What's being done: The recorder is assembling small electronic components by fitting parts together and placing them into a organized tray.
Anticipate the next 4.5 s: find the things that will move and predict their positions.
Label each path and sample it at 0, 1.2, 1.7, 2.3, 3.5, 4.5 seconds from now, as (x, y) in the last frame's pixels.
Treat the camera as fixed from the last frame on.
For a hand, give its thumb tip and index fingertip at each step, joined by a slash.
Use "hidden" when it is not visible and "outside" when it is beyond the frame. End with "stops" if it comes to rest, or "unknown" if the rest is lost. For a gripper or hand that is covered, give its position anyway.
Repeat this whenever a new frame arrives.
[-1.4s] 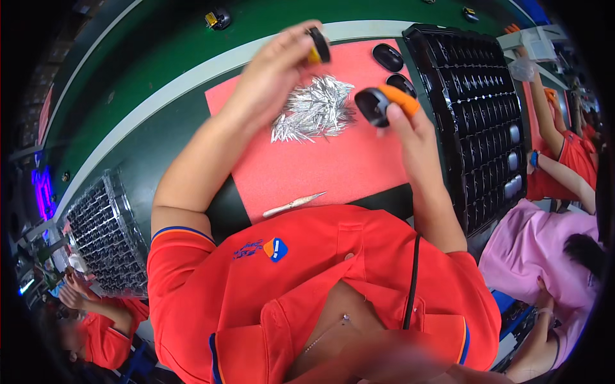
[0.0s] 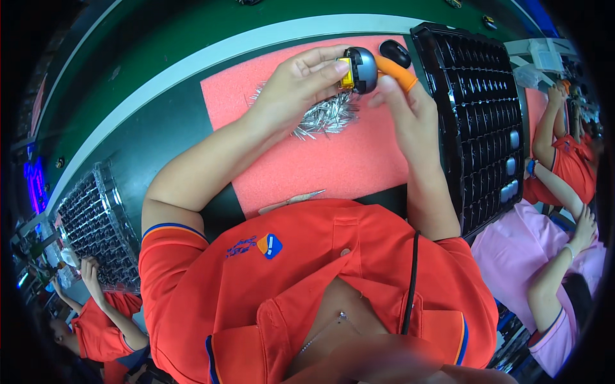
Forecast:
black earbud case insert with yellow battery: (348, 73) (347, 75) (351, 88) stops
dark oval earbud case lid: (364, 70) (365, 83) (360, 99) stops
left hand: (344, 62)/(350, 53) (360, 80)/(364, 65) (364, 120)/(366, 70) (367, 116)/(368, 72) stops
right hand: (379, 83)/(377, 64) (382, 104)/(386, 86) (399, 97)/(400, 79) (379, 107)/(379, 93) (388, 109)/(390, 87) (380, 114)/(379, 91)

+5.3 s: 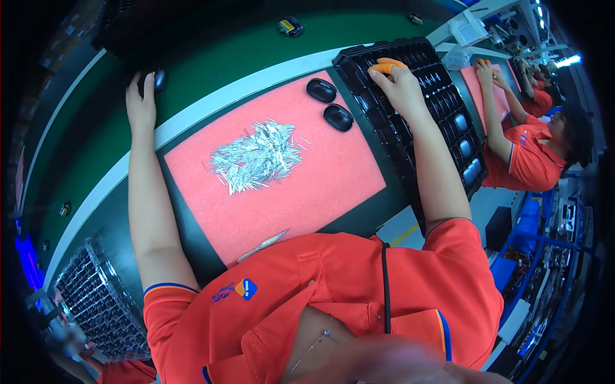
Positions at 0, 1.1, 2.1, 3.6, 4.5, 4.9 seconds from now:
dark oval earbud case lid: (160, 79) (183, 82) (183, 82) (183, 82) hidden hidden
black earbud case insert with yellow battery: hidden hidden hidden hidden (288, 114) (298, 131)
dark oval earbud case lid: hidden (340, 142) (336, 153) (355, 145) (339, 121) (318, 122)
dark oval earbud case lid: hidden (325, 157) (319, 173) stops
left hand: (150, 75)/(138, 72) (151, 80)/(136, 70) (148, 84)/(140, 75) (88, 125)/(81, 115) (279, 110)/(285, 91) (290, 128)/(295, 114)
right hand: (372, 72)/(380, 67) (339, 173)/(338, 162) (356, 148)/(354, 136) (358, 154)/(364, 133) (352, 136)/(356, 110) (321, 139)/(331, 112)

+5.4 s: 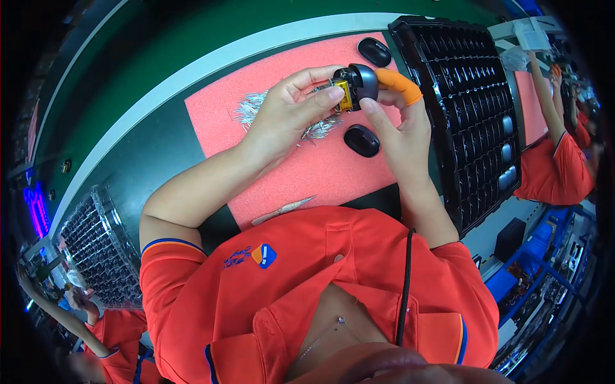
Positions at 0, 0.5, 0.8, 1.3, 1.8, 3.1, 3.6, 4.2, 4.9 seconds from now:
black earbud case insert with yellow battery: (343, 90) (343, 88) (320, 60) (324, 65) (335, 95) (340, 90) (343, 90) (327, 64) (192, 19)
dark oval earbud case lid: (364, 84) (357, 87) (337, 58) (328, 83) (339, 111) (350, 101) (353, 100) (340, 71) (200, 21)
left hand: (338, 88)/(344, 71) (334, 79)/(344, 70) (305, 50)/(321, 50) (304, 53)/(335, 65) (328, 73)/(349, 98) (355, 118)/(359, 72) (352, 118)/(358, 69) (334, 93)/(324, 46) (103, 84)/(87, 84)
right hand: (364, 104)/(382, 75) (375, 92)/(379, 69) (357, 100)/(363, 87) (381, 85)/(381, 72) (376, 97)/(376, 82) (374, 107)/(375, 80) (365, 116)/(366, 88) (392, 108)/(397, 80) (375, 151)/(380, 134)

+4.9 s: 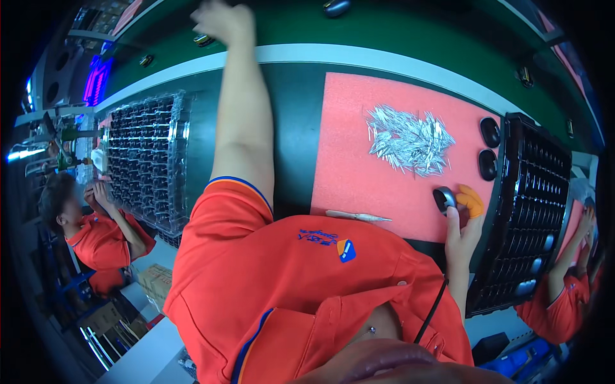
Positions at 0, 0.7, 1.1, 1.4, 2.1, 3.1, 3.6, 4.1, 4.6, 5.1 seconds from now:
black earbud case insert with yellow battery: (203, 39) (418, 41) (466, 148) (464, 134) (465, 150) (467, 150) (469, 120) (465, 113) (467, 140) (470, 146)
dark oval earbud case lid: (445, 200) (475, 178) (486, 165) (472, 173) (484, 167) (477, 153) (476, 125) (466, 122) (474, 150) (471, 157)
left hand: (236, 9)/outside (399, 17)/(414, 23) (462, 141)/(468, 130) (459, 123)/(465, 124) (461, 147)/(464, 134) (460, 148)/(465, 134) (455, 104)/(460, 106) (450, 92)/(460, 111) (462, 164)/(472, 134) (458, 173)/(470, 139)
right hand: (450, 208)/(459, 196) (490, 186)/(485, 170) (495, 178)/(499, 160) (484, 178)/(481, 164) (482, 182)/(495, 168) (465, 166)/(482, 152) (451, 168)/(456, 154) (451, 164)/(459, 160) (471, 166)/(474, 161) (492, 168)/(494, 152)

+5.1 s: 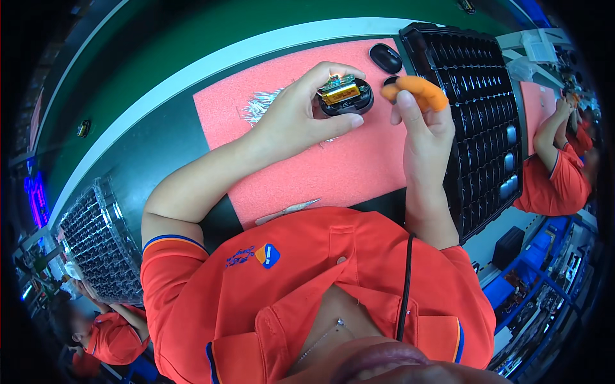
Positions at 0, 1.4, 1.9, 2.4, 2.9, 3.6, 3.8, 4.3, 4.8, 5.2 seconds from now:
black earbud case insert with yellow battery: (341, 93) (333, 93) (165, 30) (194, 8) (194, 8) (194, 8) (194, 8) (194, 8) (194, 8) hidden
dark oval earbud case lid: (353, 103) (343, 102) (181, 27) (198, 18) (217, 9) (217, 9) (217, 9) (217, 9) (217, 9) hidden
black earbud case insert with yellow battery: hidden hidden hidden hidden (120, 47) (312, 72) (315, 77) (320, 77) (347, 86) (350, 88)
dark oval earbud case lid: hidden hidden hidden hidden hidden (354, 97) (355, 102) (372, 93) (374, 77) (376, 75)
left hand: (359, 123)/(358, 80) (353, 116)/(356, 76) (242, 20)/(218, 3) (100, 88)/(88, 88) (124, 42)/(126, 39) (340, 90)/(329, 56) (335, 99)/(331, 55) (315, 62)/(332, 55) (340, 82)/(346, 70) (345, 85)/(348, 71)
right hand: (397, 97)/(394, 79) (362, 116)/(364, 90) (403, 118)/(406, 96) (422, 128)/(418, 108) (453, 92)/(463, 90) (364, 121)/(365, 105) (369, 122)/(380, 94) (387, 99)/(384, 77) (388, 91)/(390, 67) (389, 87)/(389, 66)

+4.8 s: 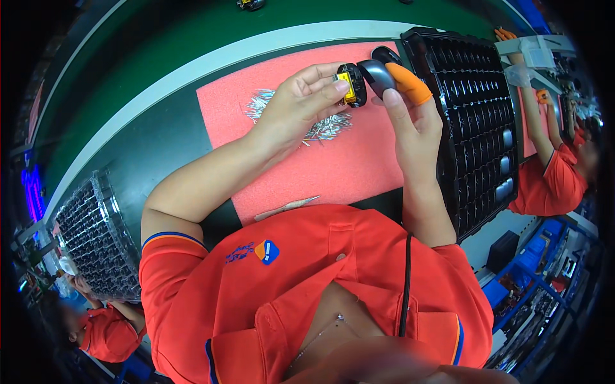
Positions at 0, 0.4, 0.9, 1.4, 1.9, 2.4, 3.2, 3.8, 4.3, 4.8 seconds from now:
black earbud case insert with yellow battery: (351, 85) (353, 87) (352, 88) (345, 84) (340, 78) (313, 60) (344, 93) (344, 91) (340, 86) outside
dark oval earbud case lid: (377, 78) (378, 76) (373, 74) (363, 80) (356, 78) (328, 62) (353, 104) (354, 101) (349, 96) (233, 1)
left hand: (345, 81)/(349, 70) (349, 85)/(352, 71) (347, 86)/(348, 71) (345, 83)/(346, 65) (337, 68)/(342, 59) (313, 45)/(337, 56) (360, 123)/(363, 78) (359, 122)/(363, 78) (351, 114)/(355, 74) (241, 4)/outside
right hand: (390, 92)/(392, 69) (391, 88)/(391, 68) (372, 93)/(386, 69) (360, 99)/(378, 73) (372, 101)/(378, 86) (361, 109)/(365, 96) (372, 110)/(374, 98) (373, 111)/(374, 87) (366, 111)/(370, 85) (371, 120)/(374, 97)

